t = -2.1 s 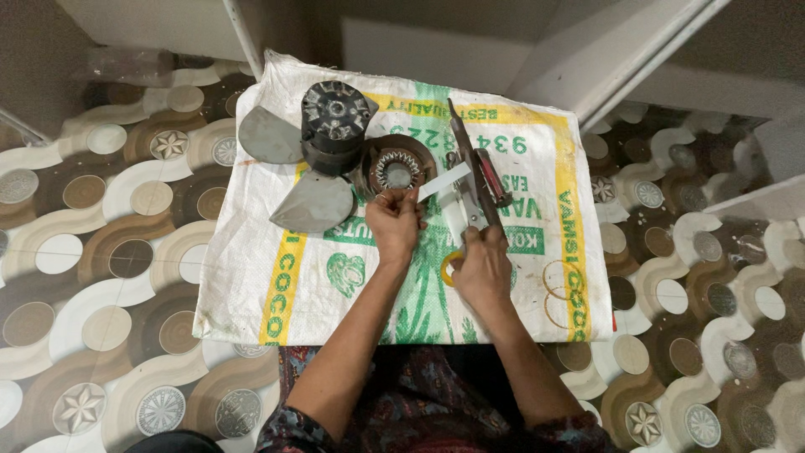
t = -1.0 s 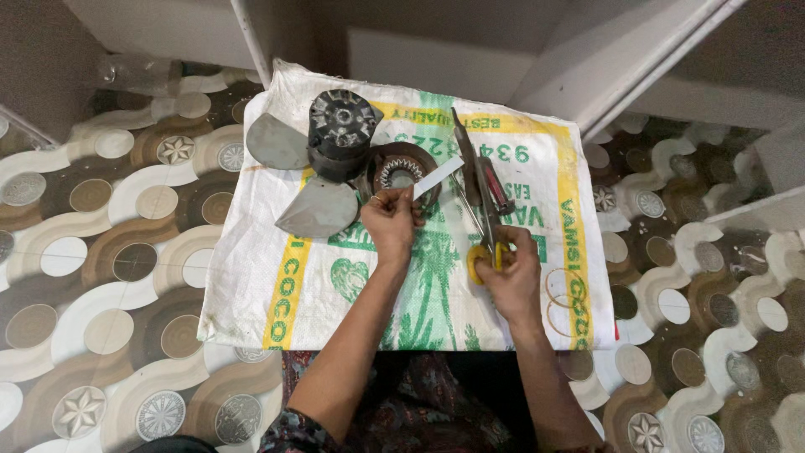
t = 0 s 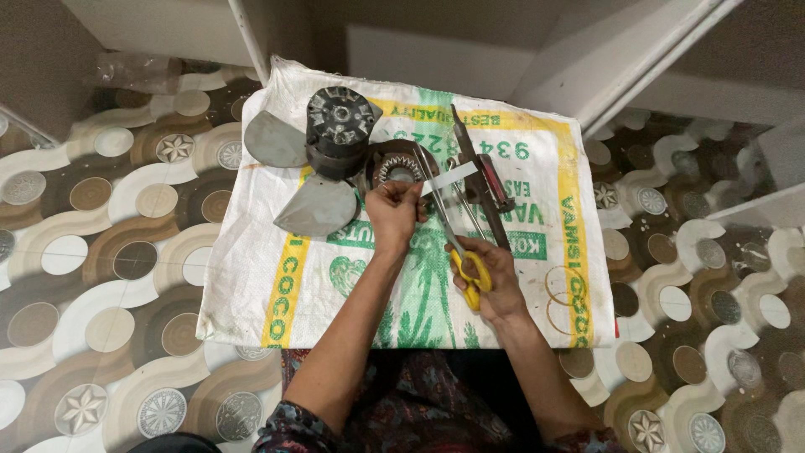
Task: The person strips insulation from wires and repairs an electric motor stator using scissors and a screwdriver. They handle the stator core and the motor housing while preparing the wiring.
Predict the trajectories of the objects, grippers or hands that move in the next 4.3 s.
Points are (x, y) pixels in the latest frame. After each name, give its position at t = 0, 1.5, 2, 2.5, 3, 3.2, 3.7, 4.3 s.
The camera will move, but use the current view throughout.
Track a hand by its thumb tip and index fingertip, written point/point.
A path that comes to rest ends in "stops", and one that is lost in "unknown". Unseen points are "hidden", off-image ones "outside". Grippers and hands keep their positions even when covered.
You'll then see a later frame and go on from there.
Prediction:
yellow-handled scissors: (454, 244) (459, 250) (481, 228) (464, 256) stops
white insulation paper strip: (449, 177) (457, 187) (401, 181) (426, 200) (434, 193) (436, 196) (433, 210) (433, 219)
left hand: (418, 184)/(419, 189) (429, 190)/(431, 193) (393, 173)/(395, 178) (422, 197)/(418, 199) (402, 194)/(403, 191) (406, 199)/(405, 170) (401, 144)/(401, 143) (418, 159)/(412, 122)
right hand: (468, 259)/(454, 240) (465, 279)/(464, 250) (472, 256)/(492, 219) (431, 209)/(433, 192) (441, 193)/(439, 197) (445, 193)/(442, 199) (435, 206)/(437, 211) (434, 215)/(442, 219)

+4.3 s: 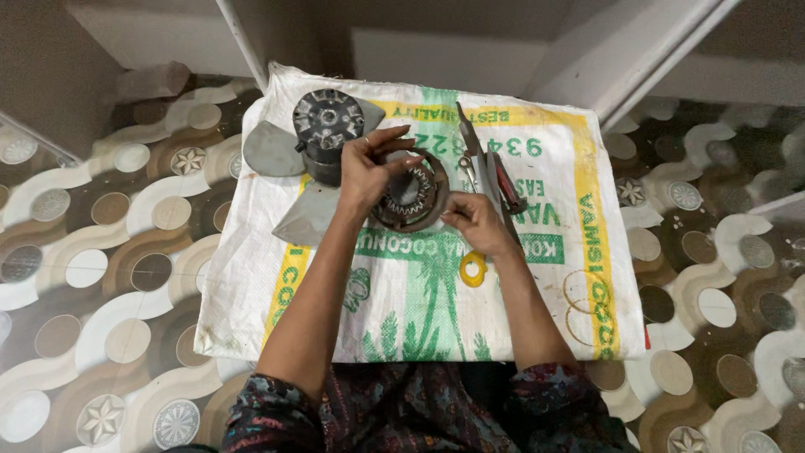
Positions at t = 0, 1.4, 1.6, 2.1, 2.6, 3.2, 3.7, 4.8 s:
white insulation paper strip: (439, 221) (438, 209) (436, 211) (433, 215) (436, 212) (435, 217) (437, 213) (444, 199)
round brown stator housing: (409, 190) (416, 168) (423, 168) (414, 176) (409, 173) (412, 177) (415, 175) (407, 177)
left hand: (416, 161)/(409, 125) (434, 155)/(432, 127) (438, 166)/(430, 130) (428, 154)/(413, 131) (388, 142)/(389, 128) (396, 150)/(395, 134) (431, 158)/(417, 133) (411, 168)/(412, 153)
right hand: (440, 217)/(448, 221) (445, 208)/(449, 212) (443, 209)/(443, 211) (441, 210)/(442, 212) (442, 209)/(442, 211) (445, 211)/(439, 206) (445, 208)/(445, 207) (451, 202)/(447, 190)

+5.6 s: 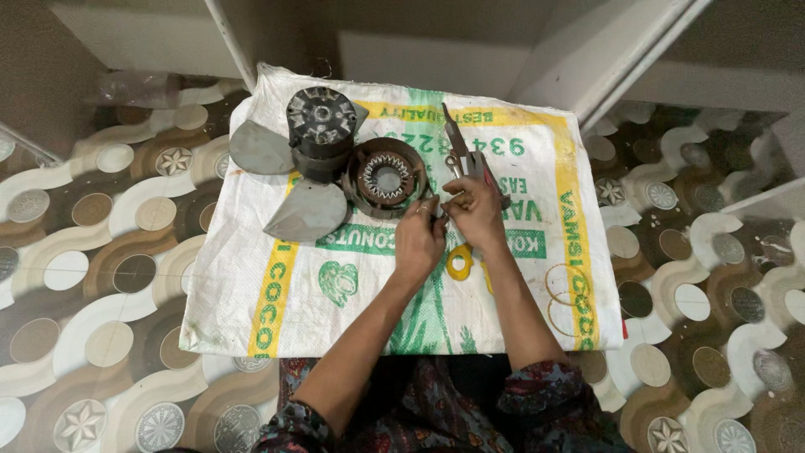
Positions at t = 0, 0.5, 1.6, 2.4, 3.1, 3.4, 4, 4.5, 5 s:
white insulation paper strip: (441, 204) (433, 201) (433, 204) (433, 205) (428, 212) (426, 213) (429, 201) (438, 208) (435, 206)
left hand: (436, 220)/(436, 196) (436, 206)/(432, 196) (430, 206)/(432, 203) (430, 199)/(433, 205) (437, 212)/(433, 216) (436, 212)/(432, 216) (422, 211)/(418, 196) (432, 214)/(427, 205) (434, 198)/(436, 200)
right hand: (446, 206)/(446, 189) (442, 203)/(448, 180) (436, 208)/(435, 202) (437, 207)/(436, 203) (433, 213)/(435, 211) (435, 213)/(437, 211) (442, 206)/(436, 200) (442, 199)/(442, 199) (448, 204)/(442, 199)

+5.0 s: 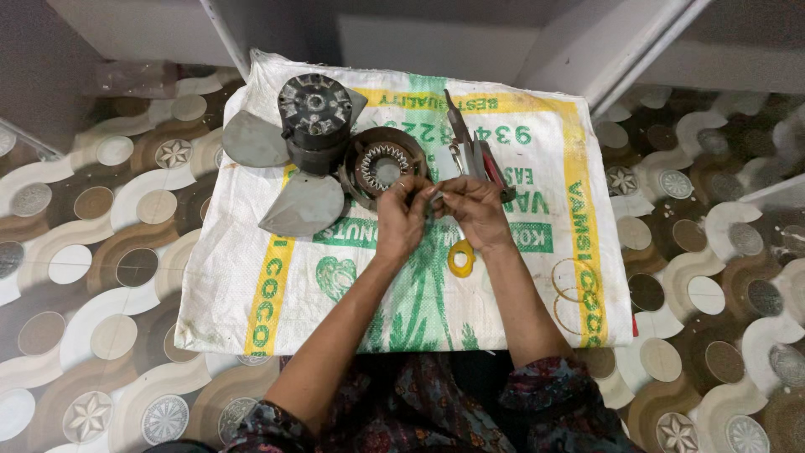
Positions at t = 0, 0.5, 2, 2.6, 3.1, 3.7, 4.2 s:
yellow-handled scissors: (467, 248) (467, 248) (467, 248) (467, 248) (467, 248) (467, 248) (466, 228)
white insulation paper strip: (435, 198) (430, 203) (433, 193) (439, 191) (414, 209) (421, 210) (427, 212)
round brown stator housing: (385, 167) (385, 167) (385, 167) (385, 167) (387, 168) (394, 151) (390, 149)
left hand: (434, 190)/(436, 191) (430, 191)/(429, 194) (435, 189)/(429, 185) (441, 186)/(432, 190) (413, 210)/(406, 214) (420, 209)/(414, 213) (428, 214)/(418, 212)
right hand: (448, 196)/(443, 191) (440, 203)/(438, 197) (435, 205)/(432, 199) (443, 203)/(442, 200) (430, 162)/(442, 154) (429, 135)/(431, 139) (458, 185)/(477, 159)

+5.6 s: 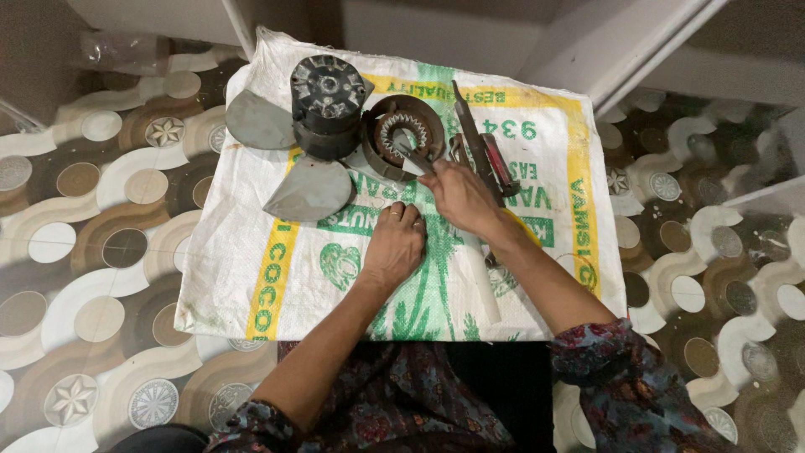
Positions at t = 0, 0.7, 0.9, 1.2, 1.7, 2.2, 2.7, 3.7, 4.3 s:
yellow-handled scissors: (463, 199) (479, 208) (471, 214) (493, 206) (488, 213) (517, 221) (523, 221) (524, 222) (531, 223)
white insulation paper strip: hidden (415, 179) (416, 176) (405, 177) (418, 201) (428, 205) (432, 211) stops
left hand: (417, 235)/(413, 229) (413, 189)/(407, 183) (416, 171)/(417, 182) (387, 170)/(389, 180) (414, 211)/(410, 191) (420, 237)/(425, 213) (420, 242)/(427, 213) (423, 237)/(424, 222) (423, 236)/(423, 220)
right hand: (431, 168)/(431, 182) (436, 196)/(439, 178) (428, 189)/(433, 169) (471, 161)/(472, 163) (442, 198)/(429, 173) (454, 207)/(446, 205) (461, 208)/(450, 203) (469, 216)/(452, 209) (462, 212)/(448, 204)

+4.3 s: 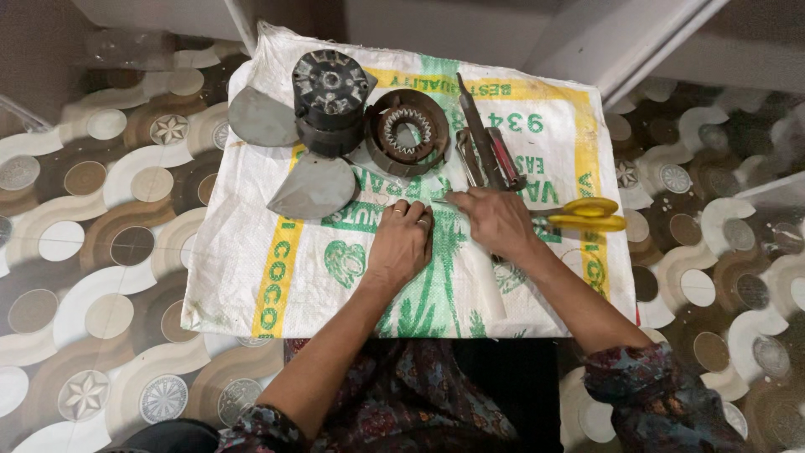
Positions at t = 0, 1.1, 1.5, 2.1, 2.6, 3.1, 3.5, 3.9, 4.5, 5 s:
yellow-handled scissors: (536, 216) (534, 214) (529, 214) (529, 214) (529, 210) (532, 194) stops
white insulation paper strip: (435, 205) (436, 207) (433, 204) (431, 207) (430, 209) (422, 199) (424, 200) (421, 199) (425, 188) (422, 188)
left hand: (425, 231)/(425, 214) (430, 225)/(423, 217) (426, 220)/(414, 180) (427, 220)/(403, 158) (429, 224)/(411, 161) (428, 226)/(403, 162) (412, 203)/(411, 175) (417, 194)/(415, 189) (419, 186)/(422, 187) (415, 185)/(418, 185)
right hand: (465, 206)/(451, 198) (461, 206)/(458, 206) (461, 205)/(457, 205) (465, 203)/(456, 211) (461, 211)/(457, 214) (430, 204)/(428, 194) (425, 212)/(429, 193) (431, 204)/(430, 196) (428, 190)/(427, 187) (427, 192)/(428, 187)

